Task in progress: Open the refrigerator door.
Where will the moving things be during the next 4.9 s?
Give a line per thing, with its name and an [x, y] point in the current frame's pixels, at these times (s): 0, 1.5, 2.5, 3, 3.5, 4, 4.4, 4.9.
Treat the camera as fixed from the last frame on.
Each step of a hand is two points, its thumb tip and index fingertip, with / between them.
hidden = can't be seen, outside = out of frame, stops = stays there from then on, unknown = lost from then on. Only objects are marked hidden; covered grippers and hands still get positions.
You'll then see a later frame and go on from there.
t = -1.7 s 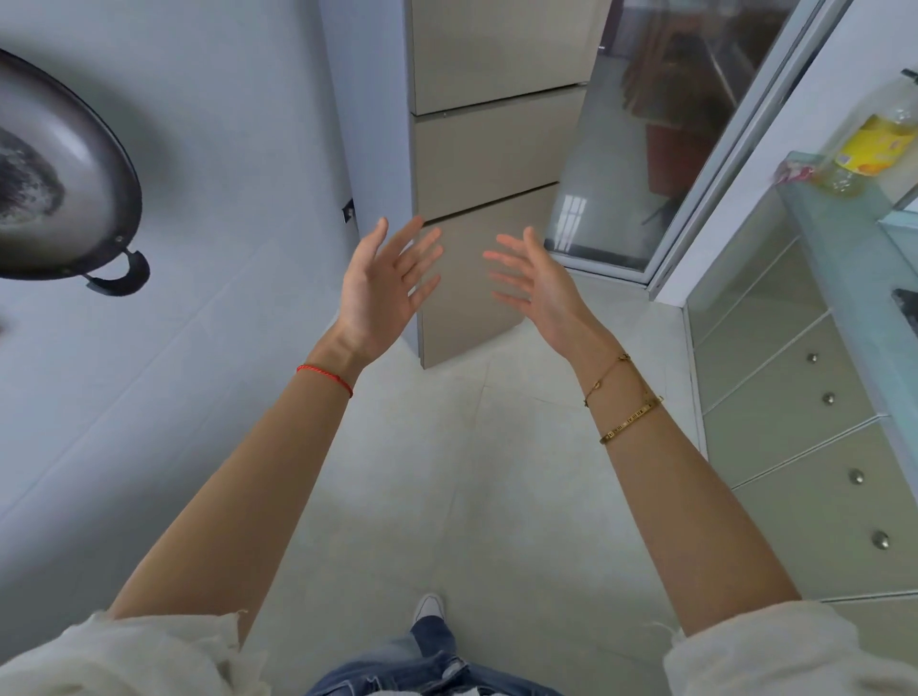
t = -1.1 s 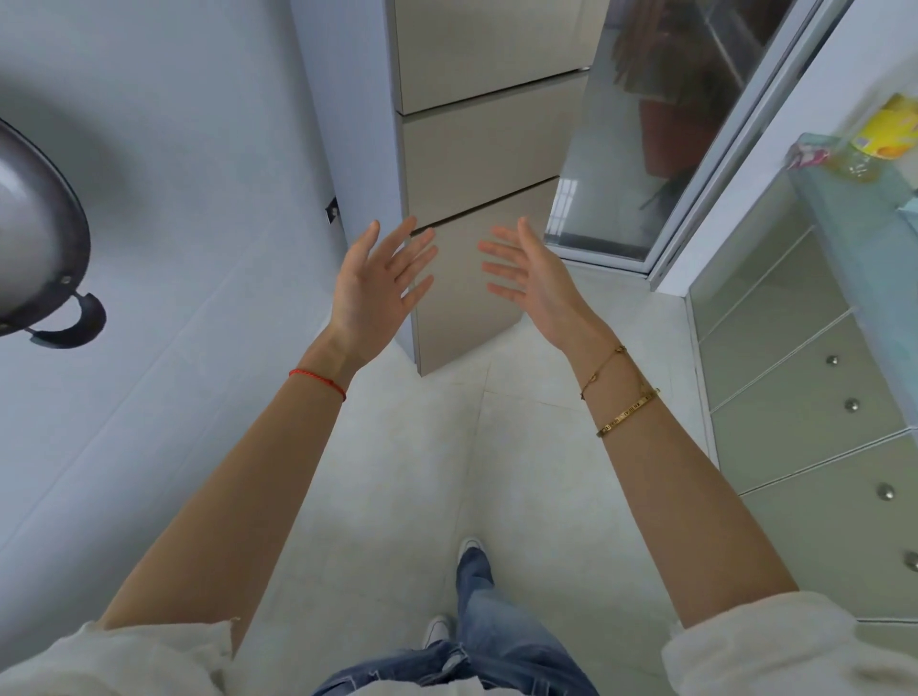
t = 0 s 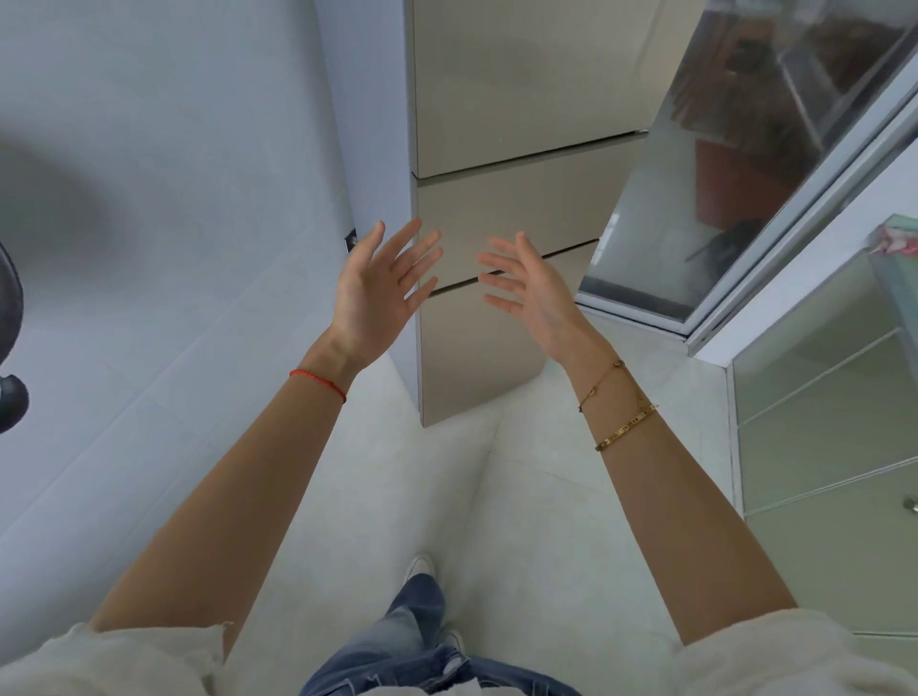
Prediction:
beige upper refrigerator door: [538, 72] [538, 72] [562, 19] outside outside outside outside outside
left hand: [390, 226]/[427, 225] [399, 132]/[425, 135] [423, 81]/[407, 78] [476, 118]/[454, 100] [598, 168]/[592, 87] [778, 142]/[803, 57] [870, 158]/outside [864, 178]/[901, 108]
right hand: [515, 234]/[486, 245] [495, 149]/[471, 163] [468, 87]/[467, 86] [470, 96]/[520, 70] [600, 138]/[637, 101] [799, 146]/[834, 123] outside outside

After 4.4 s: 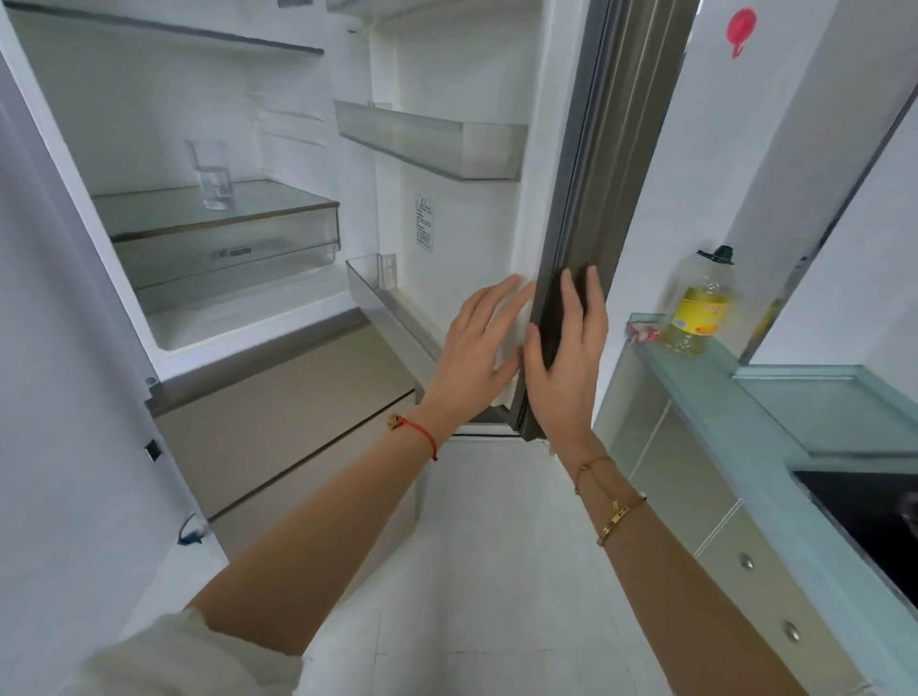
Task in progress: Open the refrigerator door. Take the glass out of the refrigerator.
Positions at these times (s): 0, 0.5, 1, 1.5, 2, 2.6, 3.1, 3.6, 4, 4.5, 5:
beige upper refrigerator door: [502, 187] [515, 181] [538, 177] [543, 173] [547, 175] [423, 181] stops
left hand: [522, 342]/[524, 286] [545, 341]/[546, 288] [561, 324]/[549, 282] [550, 315]/[553, 290] [538, 312]/[540, 277] [458, 286]/[443, 249] [298, 247]/[254, 215] [230, 190]/[174, 159] [234, 189]/[173, 168] [227, 191]/[206, 184] [233, 189]/[204, 184]
right hand: [536, 320]/[572, 274] [569, 307]/[595, 262] [566, 278]/[586, 241] [577, 263]/[597, 232] [575, 257]/[594, 227] [486, 257]/[499, 224] [339, 233]/[350, 206] [255, 184]/[274, 170] [227, 177]/[247, 169] [210, 177]/[219, 172] [211, 172]/[218, 171]

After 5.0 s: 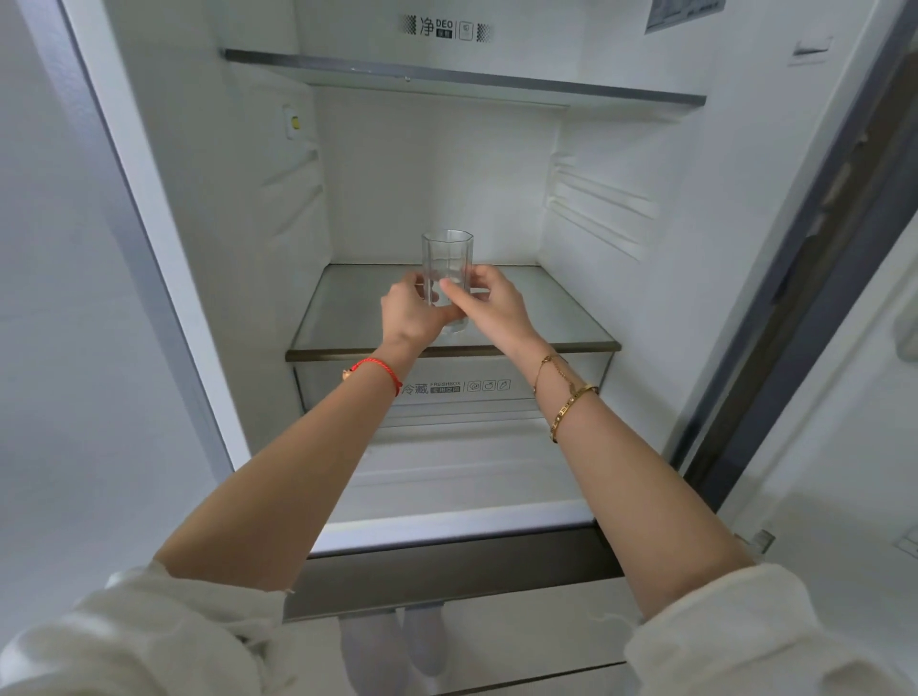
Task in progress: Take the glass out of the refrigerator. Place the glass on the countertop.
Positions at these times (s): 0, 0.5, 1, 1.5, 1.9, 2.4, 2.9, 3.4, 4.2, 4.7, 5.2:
clear drinking glass: [448, 274] [458, 302] [490, 412] outside outside hidden hidden hidden hidden hidden hidden
left hand: [464, 305]/[434, 288] [474, 339]/[441, 312] [507, 459]/[467, 431] outside outside unknown
right hand: [441, 282]/[456, 276] [445, 318]/[466, 305] [472, 442]/[499, 410] outside/[529, 687] outside unknown

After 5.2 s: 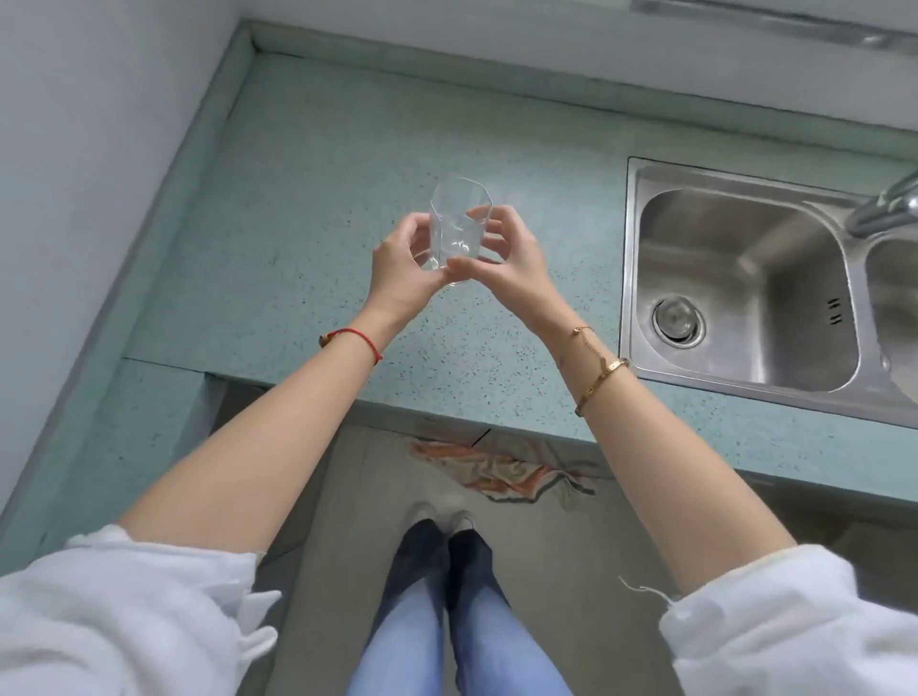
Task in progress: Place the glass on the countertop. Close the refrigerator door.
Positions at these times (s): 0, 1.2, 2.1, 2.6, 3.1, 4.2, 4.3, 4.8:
clear drinking glass: [458, 227] [436, 263] [434, 268] [434, 268] [434, 268] hidden hidden hidden
left hand: [474, 268]/[445, 229] [445, 300]/[424, 264] [438, 305]/[405, 247] [482, 380]/[462, 327] [512, 485]/[507, 418] outside unknown
right hand: [450, 262]/[474, 222] [430, 297]/[451, 261] [460, 292]/[469, 259] [504, 355]/[514, 324] [585, 492]/[603, 446] outside unknown

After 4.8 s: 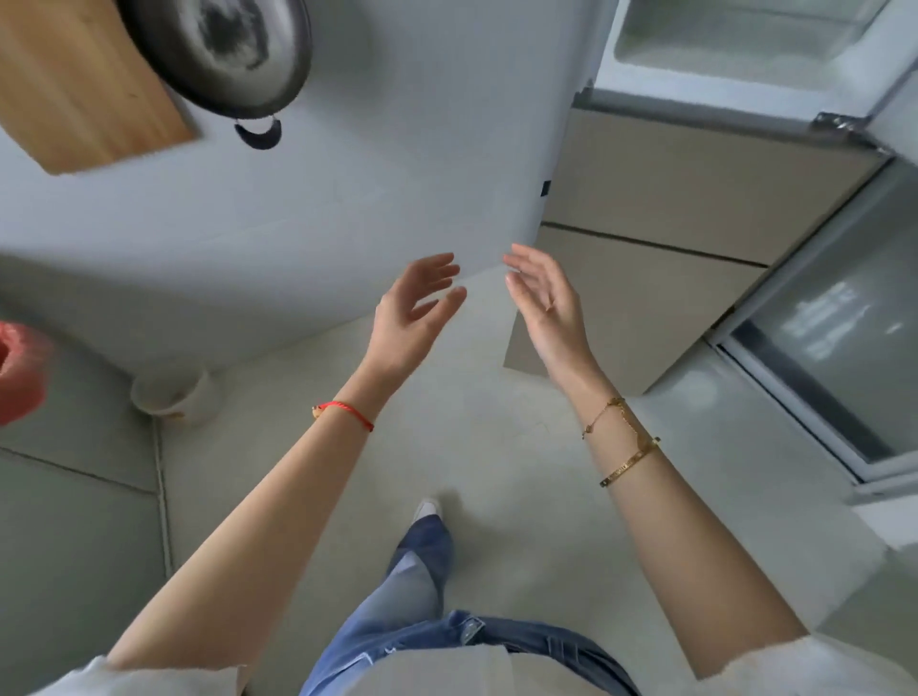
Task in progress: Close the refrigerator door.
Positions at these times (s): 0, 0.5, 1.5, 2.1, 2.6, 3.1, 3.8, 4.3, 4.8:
beige upper refrigerator door: [901, 108] [901, 108] [901, 108] outside outside outside outside outside outside
left hand: [459, 291]/[451, 260] [608, 165]/[611, 140] outside outside outside [866, 92]/[878, 56] [694, 65]/[705, 15] [621, 17]/outside outside
right hand: [508, 278]/[511, 256] [663, 173]/[677, 158] outside outside outside outside [729, 66]/outside [656, 5]/outside outside

